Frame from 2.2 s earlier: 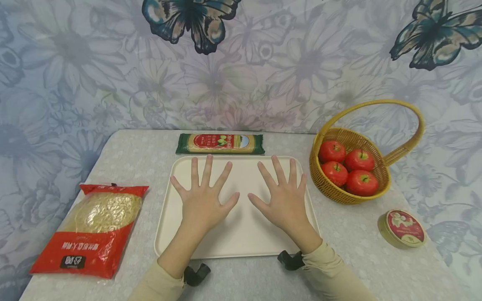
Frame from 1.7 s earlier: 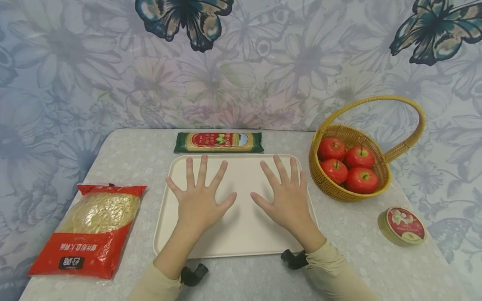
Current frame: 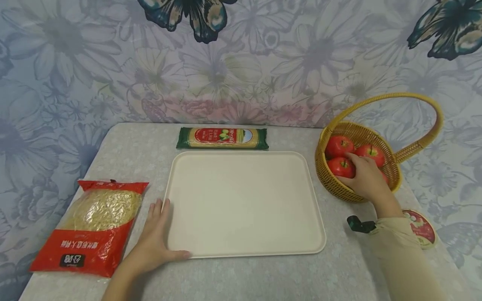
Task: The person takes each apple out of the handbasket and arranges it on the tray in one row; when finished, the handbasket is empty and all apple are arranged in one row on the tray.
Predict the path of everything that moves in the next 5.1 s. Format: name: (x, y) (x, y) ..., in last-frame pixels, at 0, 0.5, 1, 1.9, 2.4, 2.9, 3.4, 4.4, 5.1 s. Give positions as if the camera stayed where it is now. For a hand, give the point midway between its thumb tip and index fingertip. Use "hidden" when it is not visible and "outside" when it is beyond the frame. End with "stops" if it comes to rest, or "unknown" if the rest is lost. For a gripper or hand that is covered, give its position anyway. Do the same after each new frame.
red apple: (341, 169) (340, 168) (343, 164) (279, 163) (212, 170) (187, 174) stops
right hand: (333, 165) (331, 167) (334, 163) (268, 164) (203, 171) (179, 174) (175, 171) (234, 160) (329, 160)

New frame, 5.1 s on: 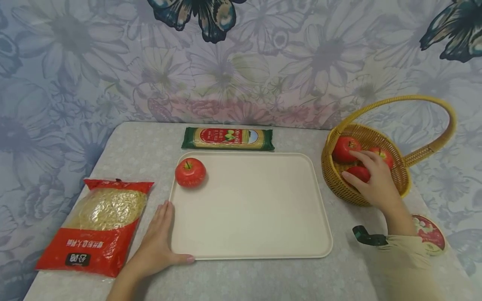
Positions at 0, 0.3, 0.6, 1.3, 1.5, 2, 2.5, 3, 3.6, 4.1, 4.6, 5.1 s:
red apple: (358, 176) (357, 177) (356, 177) (354, 175) (354, 175) (353, 175) (352, 175) (352, 175) (361, 167) (348, 165) (283, 167) (235, 171)
right hand: (337, 163) (341, 171) (340, 172) (342, 166) (343, 169) (342, 172) (339, 170) (339, 172) (347, 163) (331, 160) (271, 166) (224, 171)

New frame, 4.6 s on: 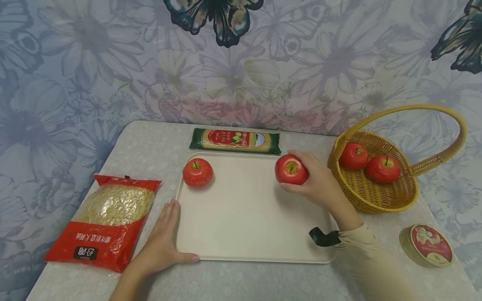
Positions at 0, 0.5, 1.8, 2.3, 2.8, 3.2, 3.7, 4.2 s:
red apple: (291, 171) (243, 173) (229, 174) stops
right hand: (278, 169) (231, 172) (219, 170) (228, 168) (270, 165) (322, 164) (355, 151) (355, 142)

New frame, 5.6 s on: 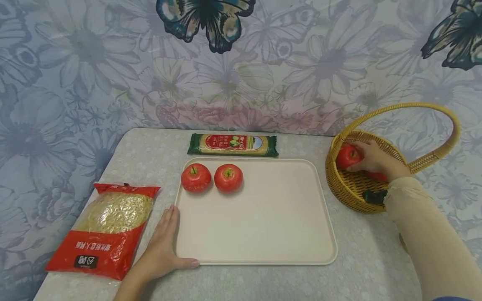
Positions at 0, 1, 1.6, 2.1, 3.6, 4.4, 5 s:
red apple: (349, 158) (352, 162) (366, 163) (316, 172) (264, 177) stops
right hand: (342, 156) (341, 161) (352, 164) (304, 172) (254, 174) (262, 170) (326, 164)

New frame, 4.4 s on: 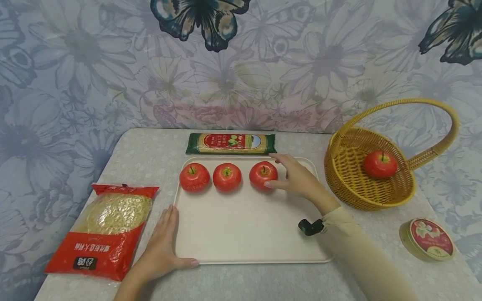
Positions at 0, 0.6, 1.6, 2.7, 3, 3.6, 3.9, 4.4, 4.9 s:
red apple: (380, 165) (380, 165) (378, 163) (371, 165) (368, 165) (368, 165) (371, 163) (365, 163) (306, 178)
right hand: (261, 168) (325, 162) (370, 155) (363, 159) (360, 160) (357, 161) (359, 157) (351, 156) (294, 176)

